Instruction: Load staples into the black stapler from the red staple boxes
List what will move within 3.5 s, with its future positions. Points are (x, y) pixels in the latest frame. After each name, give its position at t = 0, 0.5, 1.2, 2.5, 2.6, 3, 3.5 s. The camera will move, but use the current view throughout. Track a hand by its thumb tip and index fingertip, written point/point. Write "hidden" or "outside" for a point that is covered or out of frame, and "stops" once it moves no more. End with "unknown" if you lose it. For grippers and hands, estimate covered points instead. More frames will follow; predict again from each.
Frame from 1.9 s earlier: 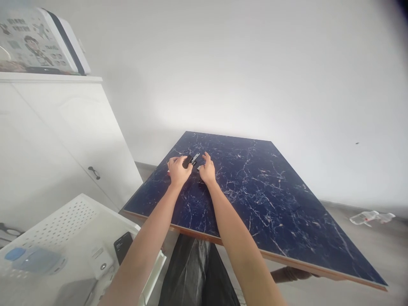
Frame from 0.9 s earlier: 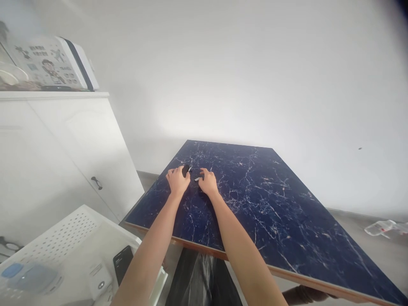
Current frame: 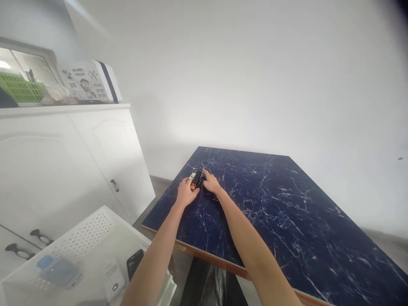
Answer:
left hand: (198, 188)/(195, 180) (187, 187)/(189, 180) (205, 193)/(204, 189) (153, 260)/(134, 261) (152, 259)/(135, 258) (151, 265)/(133, 265) (152, 262)/(134, 261)
right hand: (207, 181)/(203, 169) (221, 184)/(217, 177) (222, 184)/(217, 180) stops

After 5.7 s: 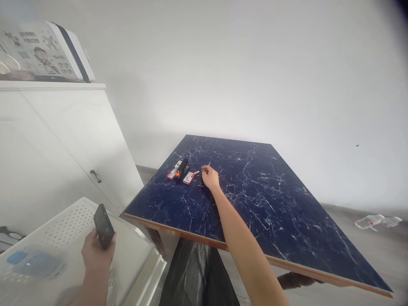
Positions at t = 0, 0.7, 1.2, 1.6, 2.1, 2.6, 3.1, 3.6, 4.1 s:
black smartphone: (104, 226) (106, 203) (109, 208) (111, 200) (111, 202) (112, 203) (109, 212) (122, 252) (123, 252)
left hand: (96, 228)/(103, 224) (121, 207)/(97, 197) (104, 210)/(102, 205) (106, 208)/(103, 199) (111, 206)/(107, 197) (108, 213)/(105, 199) (94, 213)/(109, 202) (113, 249)/(120, 237) (116, 253)/(120, 239)

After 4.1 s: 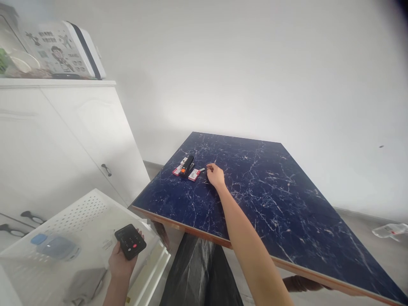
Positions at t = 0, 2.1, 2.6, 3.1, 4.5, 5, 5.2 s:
left hand: (123, 242)/(128, 230) (125, 233)/(121, 231) (190, 168)/(186, 157) (189, 167)/(189, 160) (187, 166)/(186, 160) (177, 161)/(179, 162) (184, 163)/(181, 159)
right hand: (210, 170)/(206, 167) (210, 171)/(206, 167) (205, 175)/(200, 168) (207, 172)/(204, 169) (202, 170)/(201, 171) (198, 175)/(195, 172) (207, 172)/(204, 168)

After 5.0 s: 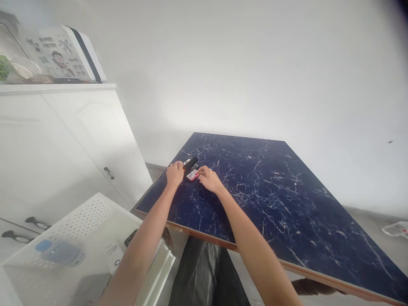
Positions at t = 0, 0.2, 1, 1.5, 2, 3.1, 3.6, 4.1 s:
black stapler with orange end: (191, 164) (191, 163) (191, 163) (191, 160) (221, 172) (221, 175) (221, 175) (226, 179)
red and white staple box: (193, 175) (194, 172) (194, 172) (194, 172) (218, 185) (220, 189) stops
silver strip of staples: (206, 167) (206, 167) (206, 167) (206, 167) (206, 167) (247, 194) (253, 190) (244, 186)
left hand: (180, 163)/(182, 164) (187, 165)/(184, 160) (237, 184)/(238, 176) (195, 163)/(186, 156) (219, 177)/(219, 168) (215, 178)/(214, 174) (215, 177)/(216, 171) (217, 178)/(218, 172)
right hand: (202, 177)/(199, 173) (211, 174)/(208, 169) (241, 182)/(235, 179) (240, 183)/(236, 180) (240, 182)/(236, 174) (247, 195)/(247, 195) (254, 193)/(251, 189) (249, 188)/(248, 184)

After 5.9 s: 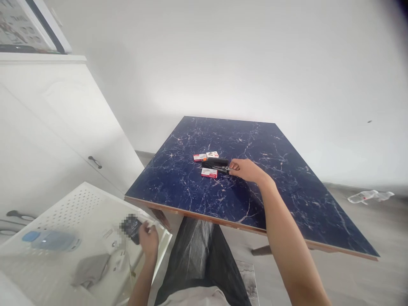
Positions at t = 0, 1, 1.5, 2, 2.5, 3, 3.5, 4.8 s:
black stapler with orange end: (216, 163) (218, 162) (217, 160) (218, 159) (221, 162) stops
red and white staple box: (209, 173) (209, 173) (209, 173) (209, 173) (209, 173) (209, 173) (209, 173) (211, 160)
red and white staple box: (200, 157) hidden hidden hidden (205, 155) (214, 166) (219, 172) (219, 172)
left hand: (155, 226)/(154, 222) (212, 164)/(213, 156) (211, 165)/(211, 156) (214, 165)/(212, 157) (203, 153)/(204, 151) (212, 166)/(211, 166) (212, 172)/(206, 169) (215, 169)/(216, 166)
right hand: (232, 172)/(231, 169) (236, 169)/(231, 162) (232, 168)/(230, 158) (229, 166)/(228, 157) (223, 159)/(229, 153) (220, 162)/(230, 148) (226, 162)/(226, 149) (225, 162)/(223, 151)

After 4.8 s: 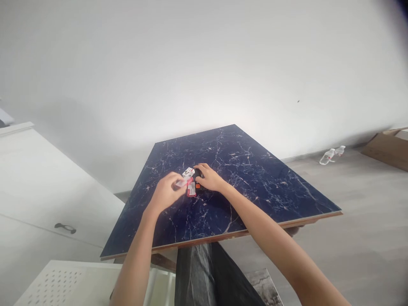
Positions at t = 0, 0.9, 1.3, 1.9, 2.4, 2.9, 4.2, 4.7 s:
black stapler with orange end: (198, 178) (197, 178) (198, 178) (199, 179) (198, 178) (238, 158) (262, 157) (262, 157)
red and white staple box: (180, 183) (191, 186) (191, 186) (193, 186) (193, 186) (232, 167) (255, 164) (255, 164)
red and white staple box: (191, 189) (191, 189) (191, 189) (192, 193) (192, 193) hidden (257, 169) (257, 169)
small white printed box: (188, 173) (190, 173) (191, 175) (192, 175) (191, 175) (228, 159) (248, 157) (248, 157)
left hand: (187, 190)/(188, 186) (188, 182)/(188, 174) (191, 184)/(193, 177) (197, 195)/(192, 177) (197, 195)/(192, 176) (240, 176)/(233, 163) (208, 177)/(211, 176) (211, 179)/(213, 177)
right hand: (198, 178)/(194, 168) (199, 178)/(196, 165) (199, 177)/(197, 165) (199, 177)/(199, 166) (197, 178)/(199, 169) (237, 163)/(240, 156) (212, 171)/(208, 171) (214, 173)/(208, 174)

